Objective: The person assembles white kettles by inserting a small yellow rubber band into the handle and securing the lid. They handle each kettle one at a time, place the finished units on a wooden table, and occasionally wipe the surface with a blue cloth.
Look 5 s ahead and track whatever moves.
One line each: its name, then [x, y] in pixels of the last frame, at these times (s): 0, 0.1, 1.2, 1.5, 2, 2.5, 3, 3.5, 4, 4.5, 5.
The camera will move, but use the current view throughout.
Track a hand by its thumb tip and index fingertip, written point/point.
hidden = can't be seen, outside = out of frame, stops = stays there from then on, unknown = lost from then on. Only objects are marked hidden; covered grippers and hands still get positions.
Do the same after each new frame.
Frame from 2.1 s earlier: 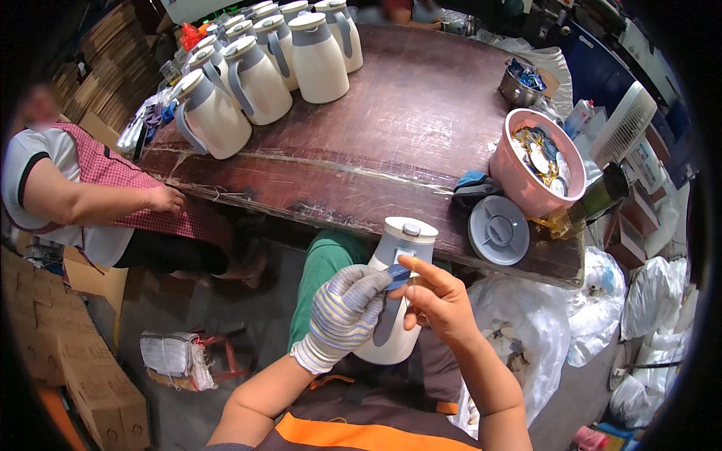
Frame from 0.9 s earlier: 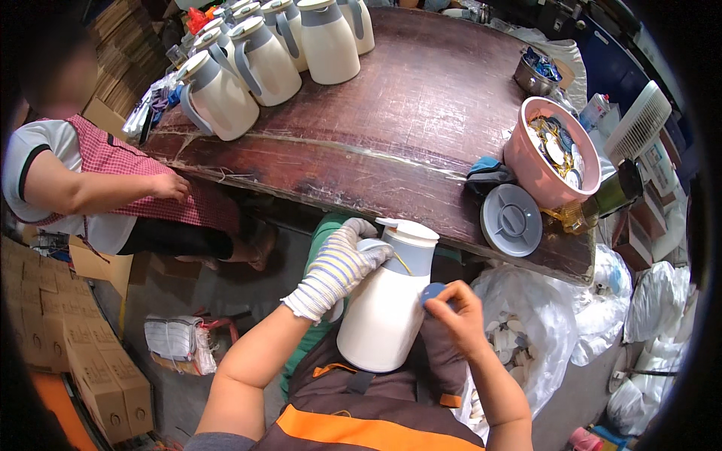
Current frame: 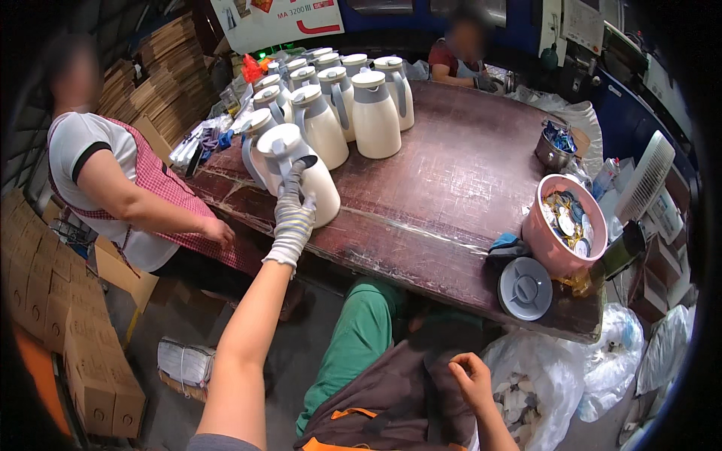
white kettle with grey handle: [302, 177] [288, 164] [286, 169] [310, 169] [400, 305] [401, 316] [403, 313] [405, 310] [408, 313] [411, 305] [417, 298]
round blue tag with yellow band: [307, 162] hidden hidden hidden [409, 282] [420, 288] [429, 297] [430, 297] [435, 297] [437, 292] [439, 287]
blue cloth: [507, 247] [507, 247] [507, 247] [507, 247] [507, 247] [486, 236] [421, 349] [417, 356] [482, 335] [433, 325] [436, 338]
left hand: [314, 200]/[311, 173] [315, 206]/[314, 182] [333, 215]/[314, 205] [336, 170]/[333, 165] [403, 321]/[414, 303] [385, 284]/[426, 300] [427, 305]/[428, 319] [427, 300]/[432, 315] [431, 297]/[429, 316] [428, 297]/[432, 316] [428, 294]/[435, 313]
right hand: [452, 369]/[454, 365] [452, 370]/[454, 367] [453, 357]/[455, 353] [453, 355]/[455, 351] [484, 321]/[486, 312] [494, 248]/[498, 235] [418, 366]/[427, 346] [418, 369]/[425, 351] [486, 342]/[500, 320] [427, 342]/[432, 325] [427, 357]/[429, 343]

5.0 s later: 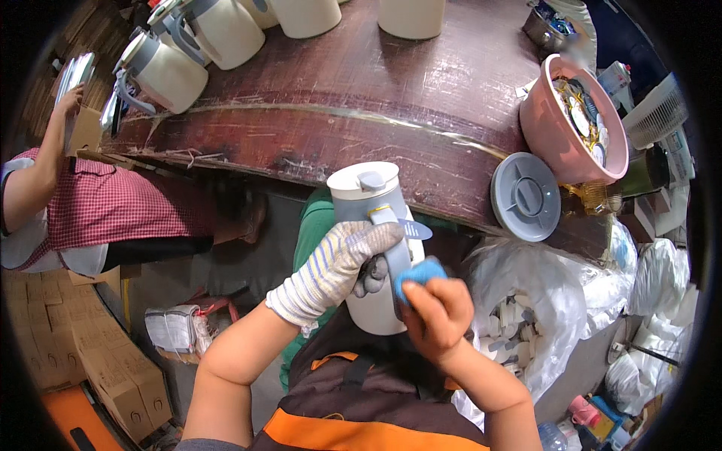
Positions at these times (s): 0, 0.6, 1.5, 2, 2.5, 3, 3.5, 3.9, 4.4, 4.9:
white kettle with grey handle: [377, 250] [391, 247] [387, 258] [385, 271] [324, 230] [219, 47] stops
round blue tag with yellow band: [415, 230] [429, 223] [425, 221] [432, 236] [310, 236] [203, 42] stops
blue cloth: [419, 278] [418, 290] [412, 277] [440, 298] [473, 92] stops
white kettle with grey handle: [411, 16] [411, 16] [411, 16] [411, 16] [411, 16] [411, 16] outside outside [375, 326] [406, 347]
left hand: [399, 223]/[414, 245] [400, 224]/[398, 252] [391, 221]/[395, 249] [391, 227]/[402, 242] [360, 264]/[359, 225] [232, 95]/[231, 104] outside outside [359, 234]/[358, 193] [445, 314]/[454, 266]
right hand: [409, 301]/[409, 289] [404, 304]/[406, 295] [401, 299]/[406, 287] [440, 307]/[450, 303] [471, 203]/[493, 166] [440, 193]/[443, 181] [438, 198]/[441, 186] [431, 192]/[436, 183] [434, 252]/[400, 242] [424, 354]/[465, 297]

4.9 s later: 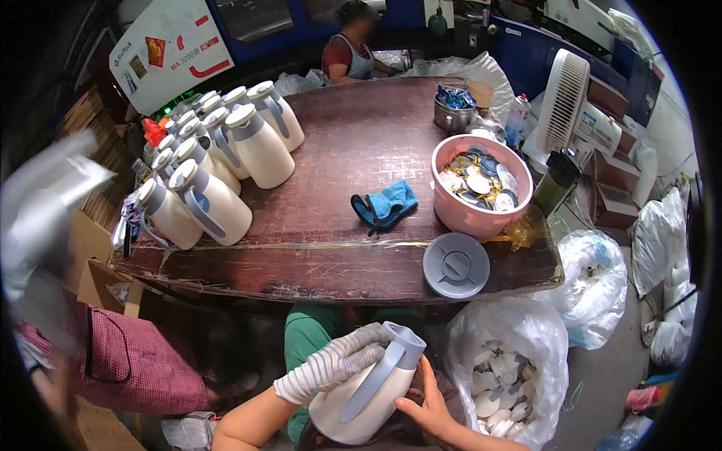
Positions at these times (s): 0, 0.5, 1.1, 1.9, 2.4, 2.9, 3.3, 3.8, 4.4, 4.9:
white kettle with grey handle: [367, 389] [382, 357] [388, 367] [361, 389] [387, 376] [363, 393] [378, 361] [355, 341] stops
white kettle lid: hidden hidden [481, 362] [387, 384] [425, 335] [389, 370] [397, 312] [341, 287] stops
round blue tag with yellow band: hidden hidden hidden hidden hidden hidden hidden hidden [378, 336] [328, 323]
left hand: [386, 359]/[390, 329] [344, 354]/[355, 335] [366, 366]/[371, 344] [388, 350]/[390, 329] [416, 384]/[413, 367] [377, 364]/[382, 359] [391, 375]/[402, 372] [370, 334]/[386, 336] [342, 335]/[349, 326] [317, 326]/[324, 327]
right hand: [394, 400]/[421, 354] [485, 375]/[496, 362] [483, 377]/[487, 359] [399, 414]/[383, 386] [430, 336]/[428, 319] [415, 406]/[396, 362] [420, 302]/[414, 276] [488, 171]/[489, 169] [378, 336]/[379, 326] [379, 335]/[369, 339]

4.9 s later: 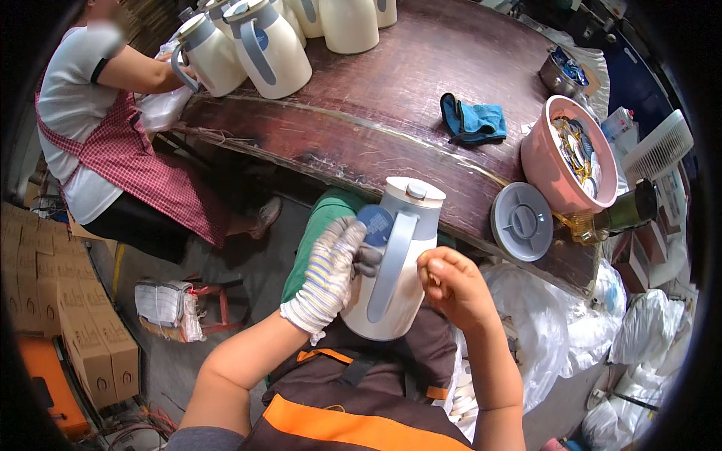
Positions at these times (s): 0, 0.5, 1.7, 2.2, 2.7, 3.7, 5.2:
white kettle with grey handle: [393, 262] [399, 258] [389, 279] [283, 112] [235, 70] [235, 61] [235, 61]
white kettle lid: [415, 191] [431, 178] [423, 214] [235, 41] [209, 33] [208, 27] [208, 27]
round blue tag with yellow band: [375, 224] [411, 248] [427, 268] [231, 109] hidden hidden hidden
left hand: [359, 222]/[365, 227] [382, 264]/[392, 246] [385, 224]/[376, 216] [223, 104]/[219, 95] [257, 87]/[236, 79] [292, 131]/[285, 120] [306, 127]/[301, 117]
right hand: [431, 263]/[416, 262] [412, 269]/[403, 233] [418, 273]/[425, 272] [427, 288]/[433, 270] [418, 294]/[417, 288] [444, 274]/[427, 282] [415, 196]/[411, 185]

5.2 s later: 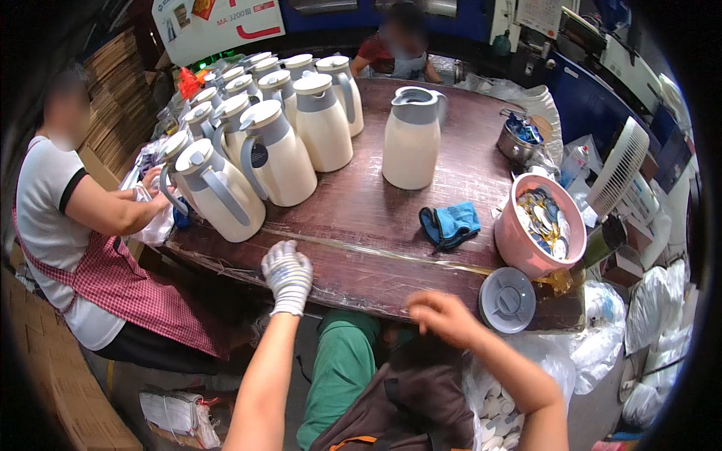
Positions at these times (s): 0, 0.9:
white kettle with grey handle: [412, 140] [404, 312]
left hand: [300, 254]/[293, 244] [309, 252]/[316, 245]
right hand: [413, 312]/[407, 302] [447, 332]/[459, 306]

